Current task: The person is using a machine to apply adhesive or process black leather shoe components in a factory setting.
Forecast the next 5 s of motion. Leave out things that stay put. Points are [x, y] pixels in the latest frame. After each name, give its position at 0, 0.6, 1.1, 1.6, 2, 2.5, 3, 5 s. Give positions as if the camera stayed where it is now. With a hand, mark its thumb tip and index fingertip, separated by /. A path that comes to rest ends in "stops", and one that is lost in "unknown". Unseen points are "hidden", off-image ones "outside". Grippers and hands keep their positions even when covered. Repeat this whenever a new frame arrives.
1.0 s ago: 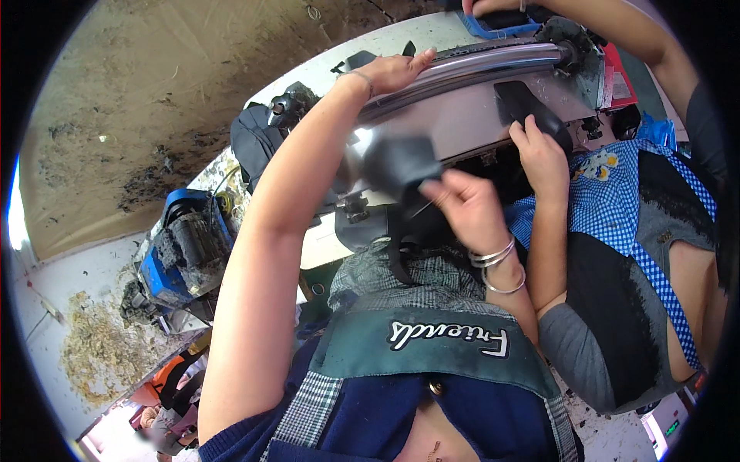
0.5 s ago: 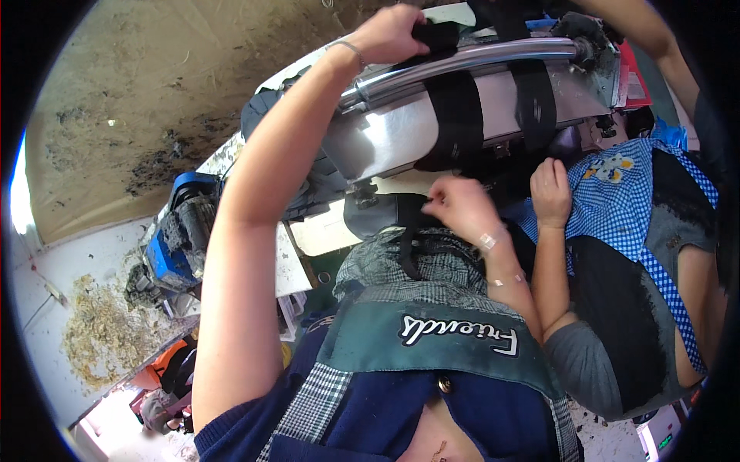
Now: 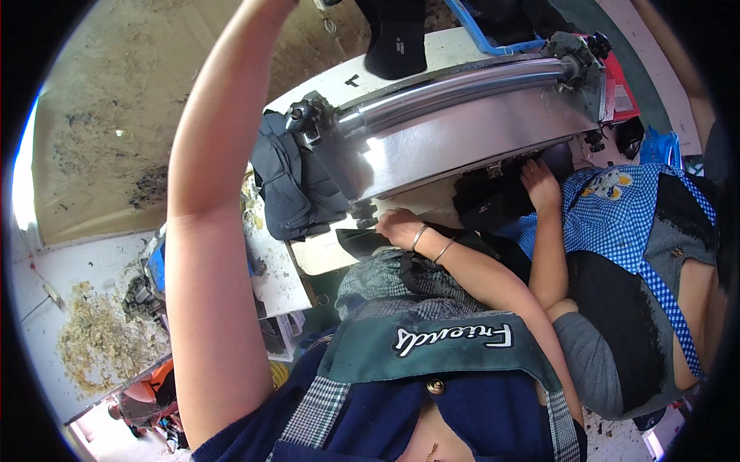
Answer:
black leather shoe piece: [364, 240] [418, 66] [420, 66] hidden hidden hidden hidden hidden
black shoe piece with logo: hidden [438, 156] [449, 137] [305, 51] [249, 153] hidden hidden hidden
black shoe piece with logo: hidden hidden [393, 215] [367, 239] [366, 239] [360, 248] [353, 225] [394, 54]
left hand: outside [407, 78]/[412, 83] [435, 47]/[427, 31] outside [261, 197]/[265, 180] [350, 252]/[345, 239] [335, 250]/[349, 234] outside
right hand: [383, 233]/[383, 231] [455, 163]/[458, 163] [420, 222]/[429, 208] [384, 234]/[392, 218] [379, 231]/[388, 217] [374, 236]/[375, 235] [377, 246]/[369, 239] [380, 286]/[370, 273]

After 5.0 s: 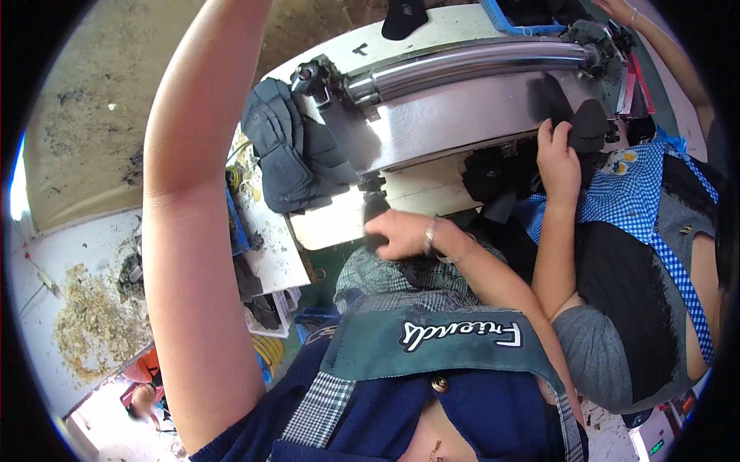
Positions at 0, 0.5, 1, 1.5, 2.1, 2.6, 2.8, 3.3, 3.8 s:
stack of black shoe pieces: [281, 144] [281, 144] [281, 144] [281, 144] [281, 144] [251, 134] [250, 135] [169, 167] [237, 322]
black leather shoe piece: [377, 222] [437, 31] [434, 10] [318, 1] hidden hidden hidden hidden hidden
black shoe piece with logo: hidden [464, 128] [472, 112] outside hidden hidden hidden hidden hidden
right hand: [382, 253]/[372, 240] [487, 155]/[493, 146] [486, 139]/[504, 124] [465, 149]/[472, 142] [358, 254]/[362, 237] [288, 147]/[298, 164] [284, 151]/[289, 152] [205, 154]/[172, 104] [272, 295]/[241, 243]

